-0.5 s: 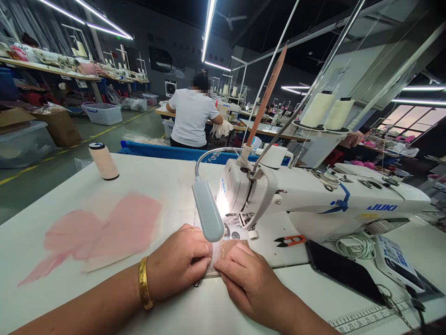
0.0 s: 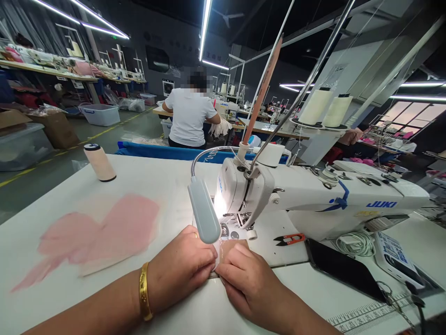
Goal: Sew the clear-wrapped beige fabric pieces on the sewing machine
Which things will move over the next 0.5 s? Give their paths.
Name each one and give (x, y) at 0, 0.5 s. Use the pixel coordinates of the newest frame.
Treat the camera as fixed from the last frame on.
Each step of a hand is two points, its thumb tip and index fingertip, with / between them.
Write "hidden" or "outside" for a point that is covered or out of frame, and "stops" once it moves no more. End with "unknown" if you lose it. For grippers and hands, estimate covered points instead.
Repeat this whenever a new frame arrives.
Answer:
left hand: (211, 257)/(207, 275) (210, 248)/(212, 262)
right hand: (230, 274)/(221, 285) (232, 264)/(223, 275)

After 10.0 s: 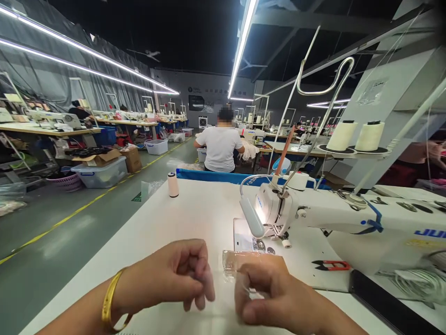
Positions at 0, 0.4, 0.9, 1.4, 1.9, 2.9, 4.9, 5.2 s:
sheer beige fabric piece: (224, 284) (264, 275) (262, 274) (254, 267) (270, 281) (268, 263) hidden (253, 265)
left hand: (215, 299)/(203, 275) (264, 277)/(252, 275) (245, 293)/(237, 301) (196, 227)/(197, 225) (272, 283)/(257, 280) (256, 254)/(242, 262) unknown
right hand: (232, 314)/(242, 305) (269, 275)/(276, 273) (273, 253)/(276, 257) (268, 269)/(278, 276) (276, 279)/(284, 281) (281, 245)/(286, 255) (280, 277)/(273, 267) (274, 294)/(262, 276)

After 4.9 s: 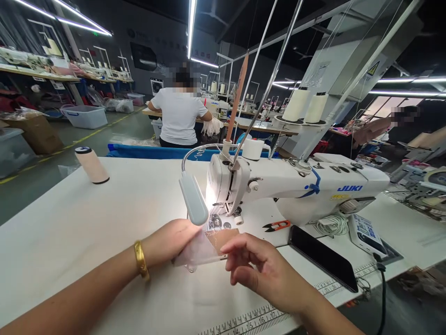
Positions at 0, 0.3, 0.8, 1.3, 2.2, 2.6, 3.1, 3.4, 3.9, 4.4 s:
right hand: (227, 265)/(221, 254) (223, 279)/(211, 265) (219, 269)/(215, 277) (221, 268)/(215, 277) (223, 272)/(216, 280) (226, 278)/(214, 282) (232, 255)/(211, 252) stops

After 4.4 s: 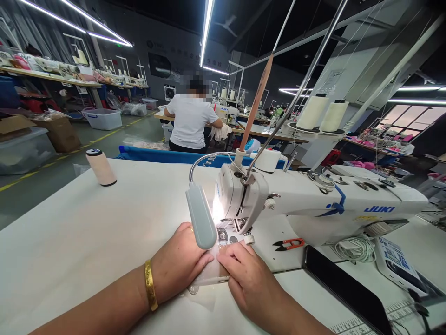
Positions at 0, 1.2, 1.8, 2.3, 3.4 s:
sheer beige fabric piece: (211, 273) (216, 266) (216, 263) (215, 258) (216, 256)
left hand: (208, 250)/(212, 252) (207, 268)/(205, 279) (208, 265)/(206, 280) (209, 249)/(208, 262) (207, 254)/(201, 273)
right hand: (238, 274)/(215, 268) (238, 271)/(218, 270) (236, 272)/(217, 274) (238, 267)/(214, 259) (237, 270)/(214, 266)

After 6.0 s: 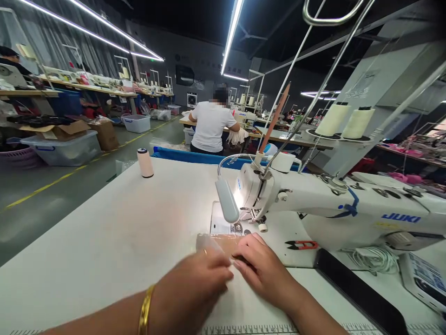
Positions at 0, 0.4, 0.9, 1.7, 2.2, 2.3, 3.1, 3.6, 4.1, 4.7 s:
sheer beige fabric piece: hidden (217, 285) (229, 262) (238, 252) (233, 250) (233, 250) (249, 287) (239, 245) (231, 245) (221, 244)
left hand: (221, 287)/(232, 288) (204, 289)/(202, 307) (237, 246)/(215, 254) (226, 234)/(215, 243) (225, 227)/(214, 241) (227, 228)/(216, 244) (249, 287)/(239, 281) (233, 238)/(224, 251) unknown
right hand: (239, 259)/(234, 261) (230, 315)/(228, 283) (240, 282)/(229, 241) (252, 233)/(254, 242) (247, 240)/(256, 247) (246, 245)/(254, 248) (263, 292)/(248, 272) (247, 238)/(253, 243) (247, 259)/(240, 248) (237, 285)/(235, 293)

